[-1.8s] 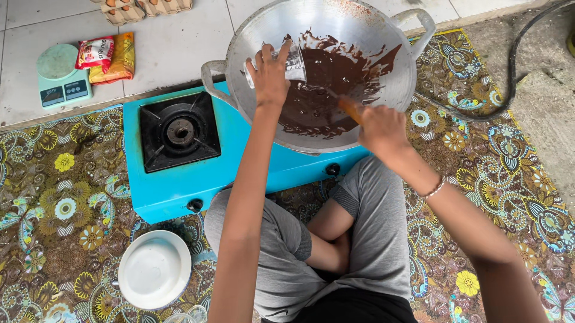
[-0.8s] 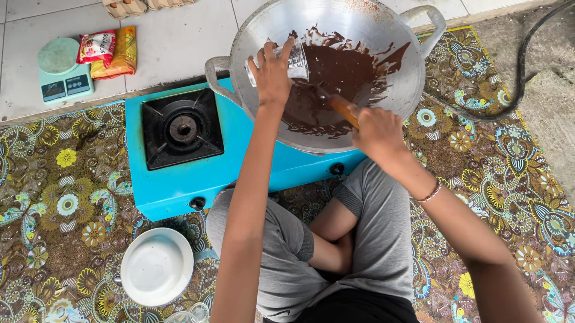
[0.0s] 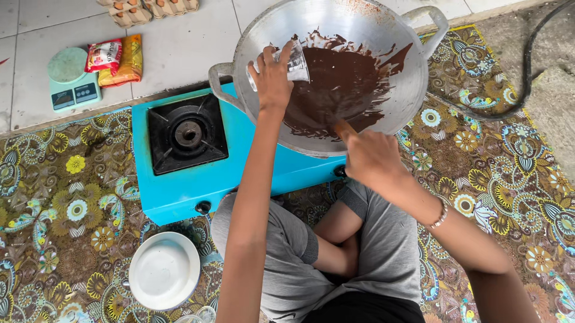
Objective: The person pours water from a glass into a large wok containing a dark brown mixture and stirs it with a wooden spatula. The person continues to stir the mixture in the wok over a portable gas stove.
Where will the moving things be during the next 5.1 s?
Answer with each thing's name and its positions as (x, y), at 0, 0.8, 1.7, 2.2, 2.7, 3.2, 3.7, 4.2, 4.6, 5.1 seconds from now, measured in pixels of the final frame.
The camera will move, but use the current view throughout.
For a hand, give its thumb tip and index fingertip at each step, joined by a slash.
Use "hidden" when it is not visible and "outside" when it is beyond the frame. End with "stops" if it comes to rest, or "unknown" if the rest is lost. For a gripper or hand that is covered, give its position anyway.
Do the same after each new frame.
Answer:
clear plastic cup: (284, 66) (285, 68) (288, 64) (280, 51) stops
metal spatula with wooden handle: (340, 127) (351, 111) (353, 125) (350, 92) (339, 113) (346, 126) (357, 125) (358, 116) (357, 126) (343, 103)
left hand: (286, 81)/(289, 43) (285, 82)/(293, 43) (284, 74)/(295, 38) (284, 66)/(281, 21) (281, 65)/(276, 20) (281, 68)/(277, 22) (282, 68)/(277, 22) (284, 68)/(278, 22) (283, 67)/(278, 19) (284, 67)/(282, 19)
right hand: (360, 156)/(339, 126) (372, 146)/(365, 114) (384, 151)/(375, 125) (391, 106)/(383, 102) (368, 140)/(357, 119) (384, 151)/(363, 129) (405, 146)/(376, 123) (400, 130)/(374, 112) (407, 150)/(385, 122) (370, 124)/(358, 100)

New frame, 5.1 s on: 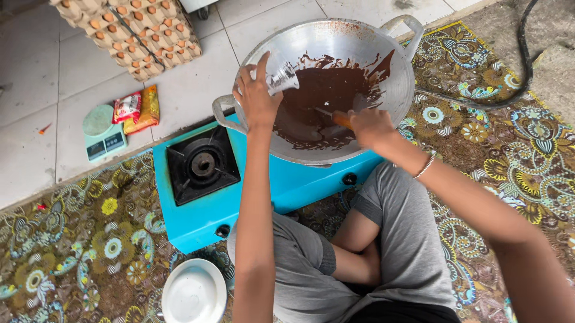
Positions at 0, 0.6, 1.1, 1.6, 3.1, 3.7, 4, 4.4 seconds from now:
clear plastic cup: (273, 82) (280, 83) (284, 82) (286, 85) (283, 82) stops
metal spatula with wooden handle: (337, 118) (361, 119) (346, 125) (343, 128) (342, 123) (361, 119) (351, 128) (348, 122)
left hand: (278, 94)/(268, 55) (282, 98)/(279, 59) (283, 98)/(284, 57) (288, 102)/(286, 62) (269, 84)/(286, 55) stops
right hand: (365, 133)/(351, 112) (400, 129)/(371, 118) (375, 132)/(363, 127) (372, 137)/(359, 129) (377, 134)/(355, 115) (391, 131)/(374, 114) (389, 134)/(359, 120) (384, 130)/(355, 118)

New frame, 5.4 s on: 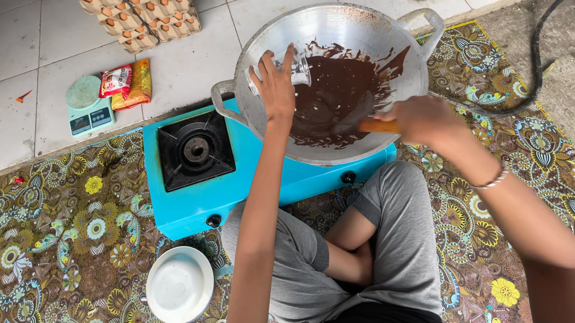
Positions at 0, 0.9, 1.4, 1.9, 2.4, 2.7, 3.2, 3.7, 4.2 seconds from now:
metal spatula with wooden handle: (365, 125) (354, 115) (369, 122) (369, 127) (370, 126) (353, 123) (358, 124) (356, 127) (346, 125)
left hand: (270, 77)/(290, 45) (283, 72)/(300, 54) (269, 73)/(292, 46) (267, 76)/(288, 43) (272, 79)/(287, 42) (282, 84)/(288, 43) (272, 87)/(289, 51) (269, 87)/(289, 54) (284, 89)/(285, 52)
right hand: (408, 133)/(373, 118) (398, 119)/(364, 109) (419, 120)/(377, 118) (418, 133)/(379, 124) (419, 134)/(382, 120) (397, 135)/(362, 118) (402, 137)/(370, 124) (403, 138)/(368, 122) (378, 141)/(359, 120)

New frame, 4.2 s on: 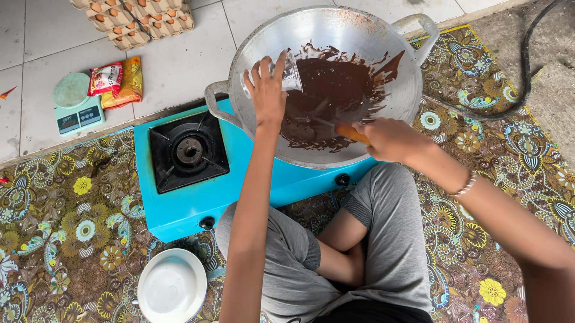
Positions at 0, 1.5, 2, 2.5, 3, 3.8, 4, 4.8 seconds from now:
clear plastic cup: (277, 77) (278, 75) (276, 75) (276, 73) (277, 74) (301, 72) stops
metal spatula with wooden handle: (342, 129) (384, 113) (374, 115) (371, 119) (374, 119) (401, 97) (401, 95) (358, 107)
left hand: (280, 91)/(283, 53) (279, 86)/(281, 51) (275, 87)/(279, 51) (278, 87)/(279, 50) (274, 88)/(280, 52) (284, 78)/(313, 53) (287, 78)/(313, 55) (285, 78)/(310, 51)
right hand: (374, 146)/(355, 125) (429, 123)/(400, 113) (420, 126)/(386, 112) (421, 130)/(387, 112) (421, 126)/(403, 110) (475, 94)/(442, 83) (471, 96)/(441, 84) (389, 128)/(377, 107)

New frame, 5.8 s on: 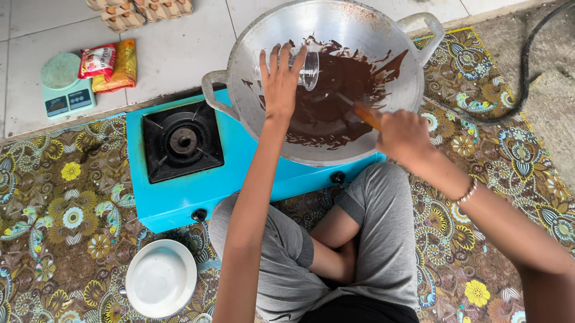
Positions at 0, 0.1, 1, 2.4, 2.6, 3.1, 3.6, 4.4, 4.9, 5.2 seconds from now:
clear plastic cup: (293, 67) (292, 67) (292, 71) (296, 66) (299, 70) (294, 80) (299, 77) (302, 81) (302, 79) (313, 77)
metal spatula with wooden handle: (358, 109) (361, 125) (358, 130) (363, 118) (364, 118) (367, 117) (371, 117) (358, 143) (334, 139) (334, 118)
left hand: (275, 69)/(303, 46) (276, 71)/(301, 46) (277, 75)/(301, 49) (294, 87)/(319, 62) (291, 79)/(315, 57) (288, 77)/(301, 67) (299, 94)/(308, 68) (299, 79)/(314, 71) (299, 84)/(314, 70) (294, 82)/(318, 58)
right hand: (382, 134)/(379, 119) (388, 151)/(355, 123) (389, 155)/(379, 132) (396, 143)/(381, 115) (396, 142)/(382, 115) (396, 143)/(384, 114) (403, 141)/(386, 116) (385, 161)/(386, 138) (349, 159)/(345, 140) (342, 144)/(347, 128)

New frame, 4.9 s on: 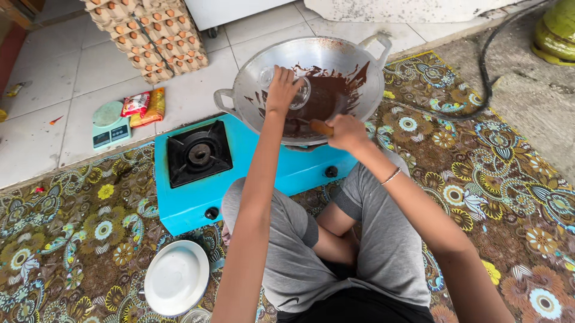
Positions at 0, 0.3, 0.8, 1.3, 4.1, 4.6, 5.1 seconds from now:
clear plastic cup: (288, 88) (295, 83) (210, 130) (210, 241) outside outside outside
metal spatula with wooden handle: (316, 126) (318, 118) (322, 113) (328, 108) (321, 124) (324, 122) (326, 125)
left hand: (286, 92)/(296, 80) (282, 89)/(296, 68) (228, 140)/(192, 128) (228, 237)/(196, 246) outside unknown
right hand: (329, 138)/(326, 127) (328, 137)/(330, 125) (335, 122)/(337, 112) (350, 120)/(338, 109) (348, 133)/(351, 124) (352, 132)/(353, 123) (354, 138)/(352, 127)

